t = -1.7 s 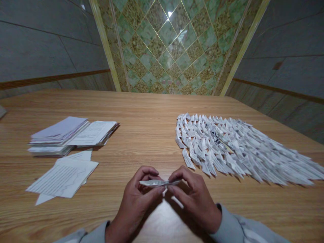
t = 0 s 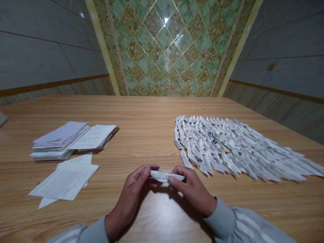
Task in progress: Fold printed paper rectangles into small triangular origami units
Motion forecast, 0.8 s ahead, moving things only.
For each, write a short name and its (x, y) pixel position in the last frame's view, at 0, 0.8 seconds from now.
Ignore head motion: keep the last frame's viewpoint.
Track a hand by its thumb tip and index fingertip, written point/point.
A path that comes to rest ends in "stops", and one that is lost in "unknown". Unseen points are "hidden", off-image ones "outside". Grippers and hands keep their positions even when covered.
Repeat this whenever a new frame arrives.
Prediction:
left hand: (154, 169)/(158, 172) (156, 175)/(151, 173)

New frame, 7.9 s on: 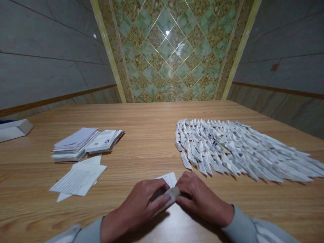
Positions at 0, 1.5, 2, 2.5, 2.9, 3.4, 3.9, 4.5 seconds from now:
left hand: (170, 197)/(168, 198) (164, 216)/(174, 207) (162, 209)/(174, 205) (166, 219)/(173, 208) (164, 218)/(174, 205) (163, 203)/(168, 202) (164, 198)/(166, 199) (157, 191)/(157, 196)

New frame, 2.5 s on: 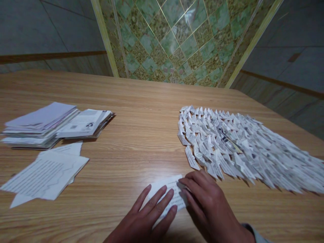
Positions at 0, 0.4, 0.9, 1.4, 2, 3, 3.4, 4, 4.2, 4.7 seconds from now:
white printed paper rectangle: (167, 194) (167, 194) (169, 195) (166, 193) (169, 190) (166, 195) (168, 200) (168, 195) (167, 195) (166, 191)
left hand: (164, 221)/(173, 211) (161, 220)/(174, 209) (164, 214)/(169, 210) (166, 211)/(168, 209) (157, 201)/(156, 202) (156, 217)/(165, 220) (163, 220)/(167, 216) (156, 200)/(155, 206) (158, 196)/(157, 195) (160, 194)/(163, 173)
right hand: (183, 191)/(177, 191) (192, 218)/(182, 210) (187, 213)/(185, 213) (171, 201)/(175, 211) (178, 199)/(187, 209) (172, 210)/(173, 211) (175, 204)/(177, 213) (175, 209)/(179, 214) (177, 200)/(181, 210) (180, 195)/(181, 199)

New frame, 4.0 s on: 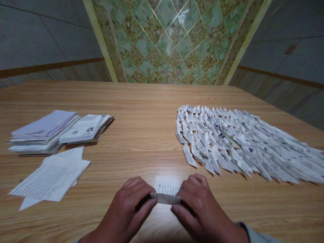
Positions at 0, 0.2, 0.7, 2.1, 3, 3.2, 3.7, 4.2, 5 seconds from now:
white printed paper rectangle: (167, 192) (166, 192) (165, 189) (166, 185) (167, 186) (172, 186) (173, 194) (172, 189) (171, 183)
left hand: (155, 197)/(155, 203) (156, 193)/(156, 193) (159, 192)/(160, 171) (165, 207)/(173, 197) (150, 201)/(161, 193) (167, 194)/(175, 173) (166, 196)/(170, 206) (168, 202)/(171, 205) (166, 190)/(159, 193)
right hand: (174, 205)/(178, 210) (176, 196)/(180, 206) (178, 192)/(180, 195) (174, 192)/(177, 194) (186, 190)/(178, 192) (189, 186)/(181, 187) (190, 186)/(179, 186) (185, 192)/(175, 195) (177, 193)/(180, 199)

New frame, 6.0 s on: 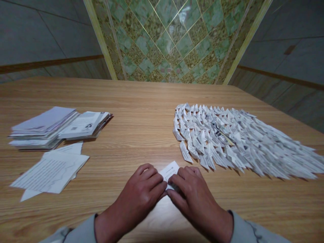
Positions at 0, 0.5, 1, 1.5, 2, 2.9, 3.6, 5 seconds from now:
white printed paper rectangle: (169, 175) (168, 176) (169, 175) (169, 179) (170, 180) stops
left hand: (168, 188)/(166, 188) (166, 186)/(166, 190) (155, 177)/(158, 175) (165, 186)/(164, 192) (167, 194)/(169, 193) (158, 201)/(171, 198) (162, 206)/(173, 197) (168, 213)/(172, 201)
right hand: (170, 189)/(171, 190) (169, 187)/(172, 194) (177, 180)/(178, 187) (172, 191)/(173, 195) (175, 190)/(178, 192) (177, 184)/(179, 185) (178, 183)/(179, 183) (183, 181)/(183, 180)

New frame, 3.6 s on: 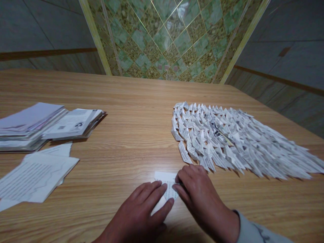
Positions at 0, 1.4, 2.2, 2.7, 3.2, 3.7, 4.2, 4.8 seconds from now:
white printed paper rectangle: (168, 186) (169, 186) (169, 187) (169, 189) (169, 199) stops
left hand: (160, 211)/(172, 202) (167, 219)/(171, 205) (166, 217)/(171, 207) (165, 215)/(172, 209) (164, 205)/(165, 210) (164, 200)/(164, 203) (164, 200)/(167, 197) (142, 205)/(157, 200)
right hand: (177, 185)/(178, 186) (183, 183)/(182, 183) (180, 188)/(180, 184) (182, 187)/(180, 186) (171, 192)/(175, 196) (171, 191)/(180, 202) (170, 206)/(171, 203) (182, 196)/(186, 204)

